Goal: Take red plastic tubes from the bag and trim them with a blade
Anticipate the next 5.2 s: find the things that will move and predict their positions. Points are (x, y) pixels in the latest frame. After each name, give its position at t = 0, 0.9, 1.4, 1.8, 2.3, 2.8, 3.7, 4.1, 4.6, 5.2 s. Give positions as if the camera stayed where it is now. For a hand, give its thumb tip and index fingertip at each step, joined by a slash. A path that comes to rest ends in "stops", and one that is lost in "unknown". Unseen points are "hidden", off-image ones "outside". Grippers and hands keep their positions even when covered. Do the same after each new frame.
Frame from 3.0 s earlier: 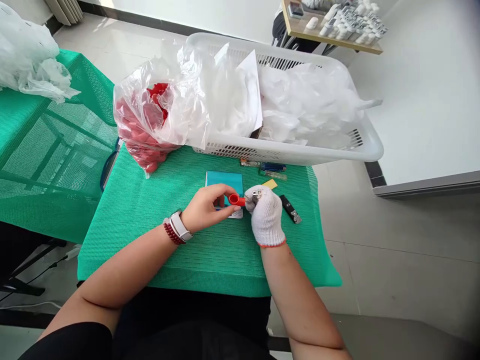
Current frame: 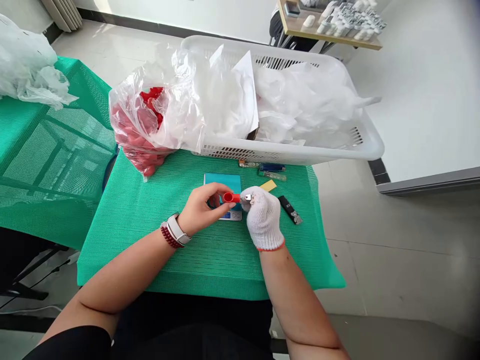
clear green lighter: (249, 199) (260, 184) (261, 191) (262, 196) (248, 202) (248, 205) (249, 209) (249, 209) hidden hidden
right hand: (253, 193)/(242, 203) (253, 182)/(257, 172) unknown

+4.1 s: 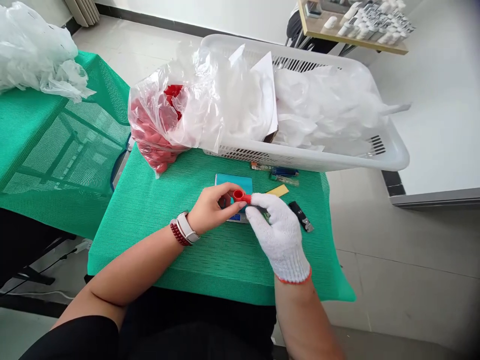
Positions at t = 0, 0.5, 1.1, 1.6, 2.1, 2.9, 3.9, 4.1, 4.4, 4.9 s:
left hand: (248, 205)/(243, 198) (247, 201)/(245, 195) (253, 204)/(251, 201) (251, 205)/(251, 202) (252, 207)/(252, 205) (249, 204)/(238, 210) (249, 205)/(243, 208) (252, 210)/(253, 201) (250, 203)/(236, 214) (251, 207)/(243, 213)
right hand: (251, 207)/(246, 199) (246, 202)/(240, 199) (251, 207)/(246, 206) (249, 207)/(246, 206) (249, 208)/(248, 205) (246, 209)/(244, 209) (247, 211)/(247, 208) (249, 209)/(247, 205) (247, 209)/(247, 208) (249, 211)/(246, 210)

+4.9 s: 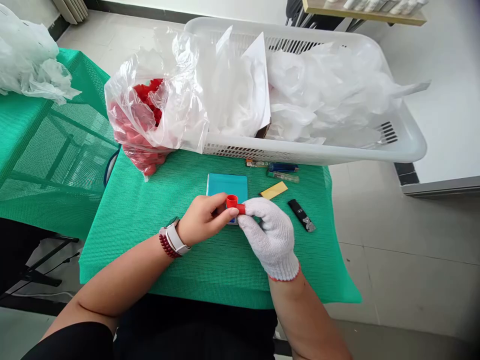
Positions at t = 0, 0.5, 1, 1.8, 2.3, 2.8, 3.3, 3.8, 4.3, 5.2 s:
left hand: (241, 211)/(234, 217) (240, 212)/(234, 211) (241, 211)/(232, 212) (240, 210)/(229, 213) (237, 207)/(227, 215) (241, 211)/(241, 205) (240, 211)/(243, 202) (240, 210)/(223, 217) (241, 212)/(229, 215) (241, 212)/(233, 212)

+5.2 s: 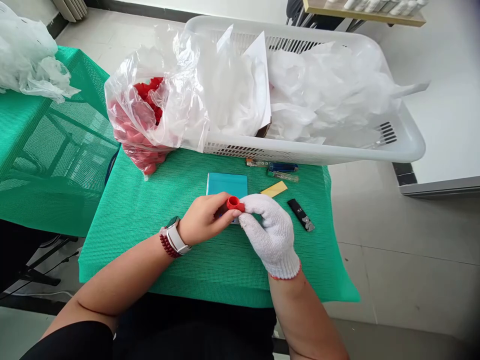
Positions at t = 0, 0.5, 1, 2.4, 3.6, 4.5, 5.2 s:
left hand: (241, 211)/(233, 211) (239, 207)/(228, 214) (240, 209)/(226, 216) (240, 207)/(221, 215) (240, 205)/(224, 212) (240, 205)/(227, 211) (238, 202)/(221, 212)
right hand: (241, 213)/(236, 211) (239, 213)/(235, 213) (243, 212)/(241, 204) (241, 211)/(239, 197) (240, 209)/(238, 192) (240, 211)/(237, 190) (238, 210)/(235, 188)

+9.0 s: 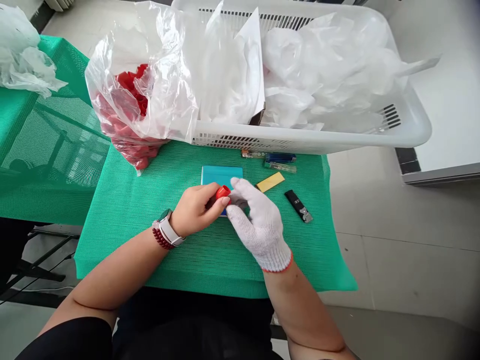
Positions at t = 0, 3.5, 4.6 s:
red plastic tube fitting: (223, 193) (296, 212) (256, 270)
left hand: (231, 198)/(214, 207) (290, 216)/(304, 201) (276, 299)/(244, 235)

